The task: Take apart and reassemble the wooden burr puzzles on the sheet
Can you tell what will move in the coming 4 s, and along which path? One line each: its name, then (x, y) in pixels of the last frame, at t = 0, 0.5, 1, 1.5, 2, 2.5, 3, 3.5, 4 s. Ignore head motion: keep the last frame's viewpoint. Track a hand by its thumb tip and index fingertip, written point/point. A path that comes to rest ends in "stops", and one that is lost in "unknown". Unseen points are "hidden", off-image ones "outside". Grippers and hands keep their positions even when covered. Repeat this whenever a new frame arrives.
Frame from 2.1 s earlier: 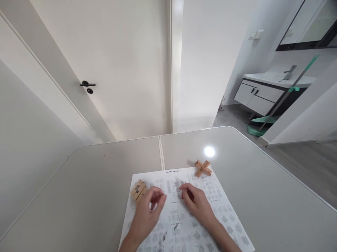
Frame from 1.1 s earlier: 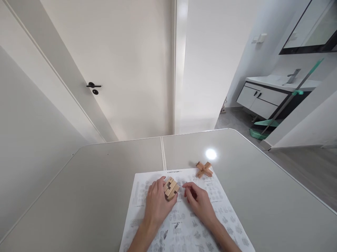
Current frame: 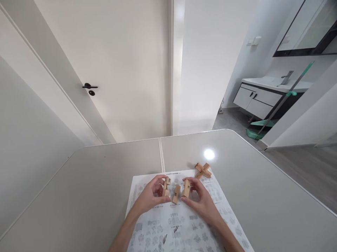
light wooden notched bar: (166, 187) (172, 188) (170, 186) (178, 199) (182, 194) (168, 184) (173, 189) (177, 196) (179, 195)
light wooden notched bar: (186, 189) (189, 185) (188, 185) (184, 206) (186, 191) (190, 181) (186, 186) (182, 191) (179, 195)
left hand: (172, 200)/(169, 180) (177, 199)/(173, 178) (173, 192)/(170, 179) (182, 207)/(179, 186) (185, 204)/(181, 196) (170, 186)/(172, 189) (178, 196)/(173, 180) (182, 200)/(176, 181) (183, 205)/(179, 185)
right hand: (184, 197)/(186, 181) (187, 194)/(187, 174) (187, 189)/(185, 188) (184, 201)/(179, 205) (181, 196)/(181, 199) (192, 186)/(189, 188) (188, 189)/(183, 186) (184, 194)/(180, 190) (182, 196)/(183, 197)

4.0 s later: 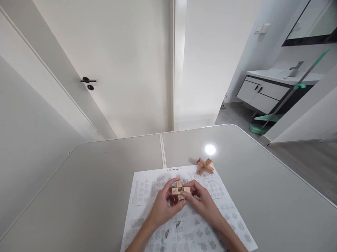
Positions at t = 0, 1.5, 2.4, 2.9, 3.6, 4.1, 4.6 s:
light wooden notched bar: (180, 190) (180, 196) (165, 178) (174, 184) (176, 188) (177, 191) (177, 192)
light wooden notched bar: (181, 190) (180, 191) (165, 176) (172, 181) (174, 184) stops
light wooden bar with narrow notch: hidden hidden (178, 191) (187, 187) (182, 188) (180, 189) (180, 188)
left hand: (185, 200)/(180, 180) (183, 206)/(182, 186) (172, 183)/(165, 172) (178, 191)/(172, 176) (180, 195)/(174, 177) (182, 199)/(178, 180) (182, 199)/(178, 179)
right hand: (184, 192)/(184, 192) (184, 193)/(183, 193) (178, 200)/(179, 182) (179, 194)/(185, 184) (185, 191)/(181, 185) (187, 194)/(179, 190) (186, 191)/(183, 184)

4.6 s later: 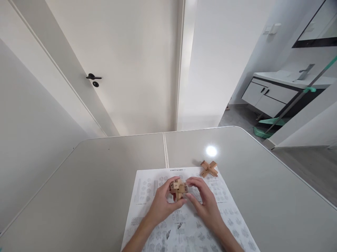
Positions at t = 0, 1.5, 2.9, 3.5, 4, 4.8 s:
light wooden notched bar: (179, 192) (198, 173) stops
light wooden notched bar: (176, 186) (198, 172) stops
light wooden bar with narrow notch: (182, 188) (199, 173) stops
left hand: (185, 199)/(181, 179) (177, 183)/(178, 184) (135, 222)/(134, 219) (133, 224)/(133, 220) (133, 230)/(135, 226) (135, 228)/(136, 224)
right hand: (189, 192)/(186, 184) (191, 184)/(187, 183) (213, 230)/(208, 230) (213, 233)/(209, 234) (213, 235)/(209, 232) (211, 231)/(207, 228)

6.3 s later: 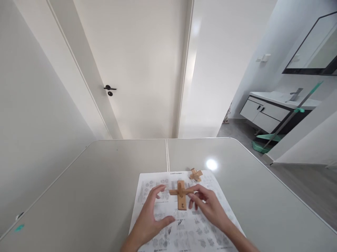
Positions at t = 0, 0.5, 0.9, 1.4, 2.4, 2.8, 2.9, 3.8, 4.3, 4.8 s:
brown wooden notched slat: (182, 196) (169, 208) (169, 211) (172, 210) (169, 210) (174, 206) (177, 203) (172, 214) (165, 222) (162, 225)
brown wooden notched slat: (180, 192) (169, 206) (168, 208) (172, 208) (168, 207) (174, 204) (178, 203) (173, 214) (168, 219) (165, 225)
brown wooden slotted slat: (181, 193) (169, 207) (169, 208) (172, 207) (168, 207) (174, 205) (177, 203) (174, 211) (170, 218) (167, 222)
left hand: (171, 216)/(165, 189) (176, 226)/(172, 191) (172, 231)/(173, 195) (175, 230)/(177, 194) (171, 229)/(173, 193) (178, 226)/(172, 190) (178, 219)/(173, 190) (175, 222)/(172, 195) (170, 233)/(172, 204) (165, 241)/(169, 204)
right hand: (190, 194)/(187, 194) (176, 205)/(176, 206) (176, 207)/(178, 210) (179, 209)/(178, 213) (179, 208)/(177, 210) (181, 207)/(181, 213) (183, 206)/(183, 213) (180, 224)/(177, 233) (176, 229)/(173, 236) (175, 234)/(169, 238)

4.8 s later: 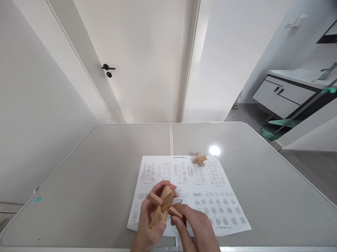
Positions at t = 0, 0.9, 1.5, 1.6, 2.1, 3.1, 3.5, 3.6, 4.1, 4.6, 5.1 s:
brown wooden notched slat: (162, 206) (184, 227) (186, 210) (184, 210) (157, 171) (148, 173) stops
brown wooden notched slat: (165, 205) (181, 219) (180, 204) (179, 205) (178, 199) (160, 196) (149, 202) (148, 203) (138, 184) (141, 179) (142, 176)
brown wooden slotted slat: (167, 203) (184, 220) (185, 202) (184, 203) (184, 201) (166, 200) (161, 209) (160, 212) (162, 173) (154, 171) (155, 168)
left hand: (164, 224)/(169, 187) (195, 246)/(192, 195) (190, 251)/(179, 174) (189, 246)/(179, 174) (161, 180)/(152, 160) (154, 189)/(153, 201) (141, 196)/(140, 210) (138, 195)/(137, 209) (131, 174)/(129, 186) (138, 169)/(136, 172) (128, 203)/(129, 198)
right hand: (175, 215)/(169, 218) (191, 212)/(189, 228) (193, 206)/(195, 221) (192, 206)/(192, 219) (190, 199)/(192, 214) (172, 194)/(165, 190) (159, 201)/(160, 204) (160, 203)/(162, 207) (159, 168)/(159, 172) (155, 169)/(155, 168) (202, 208)/(202, 209)

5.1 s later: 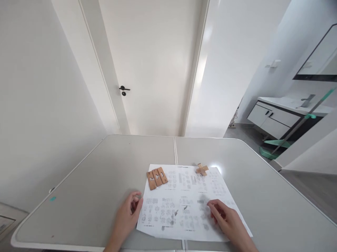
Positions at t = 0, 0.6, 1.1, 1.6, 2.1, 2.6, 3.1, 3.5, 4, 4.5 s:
right hand: (208, 206)/(208, 210) (216, 212)/(214, 215) (219, 210)/(215, 214) (219, 209)/(215, 214) (220, 210)/(216, 214) (222, 210)/(216, 215) (221, 211)/(216, 215) (220, 210)/(215, 214) (212, 190)/(211, 186) (200, 174)/(201, 176)

